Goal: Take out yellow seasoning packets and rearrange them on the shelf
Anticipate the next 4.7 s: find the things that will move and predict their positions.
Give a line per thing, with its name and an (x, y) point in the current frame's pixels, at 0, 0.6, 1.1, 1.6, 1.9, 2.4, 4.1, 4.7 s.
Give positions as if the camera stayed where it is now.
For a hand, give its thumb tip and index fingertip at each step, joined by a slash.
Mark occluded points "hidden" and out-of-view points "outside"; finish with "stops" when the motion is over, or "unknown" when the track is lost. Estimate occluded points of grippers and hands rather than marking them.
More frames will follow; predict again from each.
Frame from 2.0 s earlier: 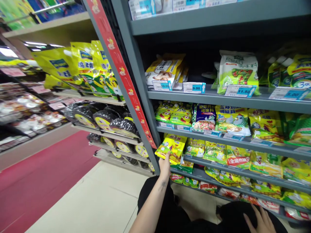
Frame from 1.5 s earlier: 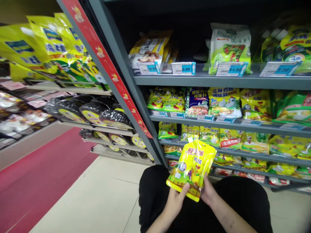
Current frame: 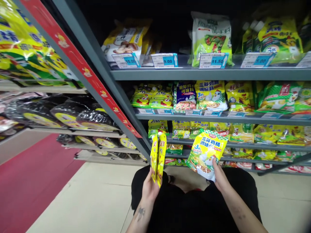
pair of yellow seasoning packets with red lettering: (158, 157) (161, 154) (161, 152) (172, 156) (173, 156) (173, 156) (197, 165) (203, 159)
yellow-green seasoning packet with white chicken: (207, 154) (208, 164) (205, 164) (208, 165) (211, 166) (211, 167) (221, 172) (223, 181)
left hand: (154, 170)/(154, 166) (158, 165)/(157, 159) (159, 164)/(157, 158) (168, 168)/(167, 162) (169, 167)/(168, 163) (170, 167)/(169, 160) (193, 174)/(190, 166) (200, 174)/(196, 164)
right hand: (211, 158)/(207, 154) (213, 166)/(208, 166) (208, 168)/(206, 166) (211, 169)/(210, 167) (214, 173)/(212, 168) (214, 180)/(214, 168) (230, 172)/(223, 167) (226, 171)/(215, 165)

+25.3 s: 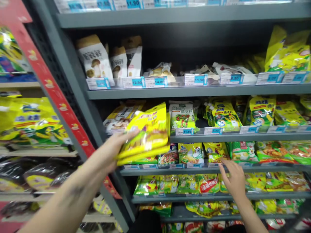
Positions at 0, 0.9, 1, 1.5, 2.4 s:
pair of yellow seasoning packets with red lettering: (145, 135) (219, 154) (220, 154) (216, 151) (217, 150)
left hand: (140, 132)/(143, 136) (216, 151)/(211, 154) (216, 150)/(212, 152) (213, 149)/(209, 144) (211, 160)/(219, 152)
right hand: (221, 167)/(221, 163) (237, 187)/(237, 173) (230, 181)/(229, 166) (224, 164)/(220, 157) (232, 176)/(220, 160)

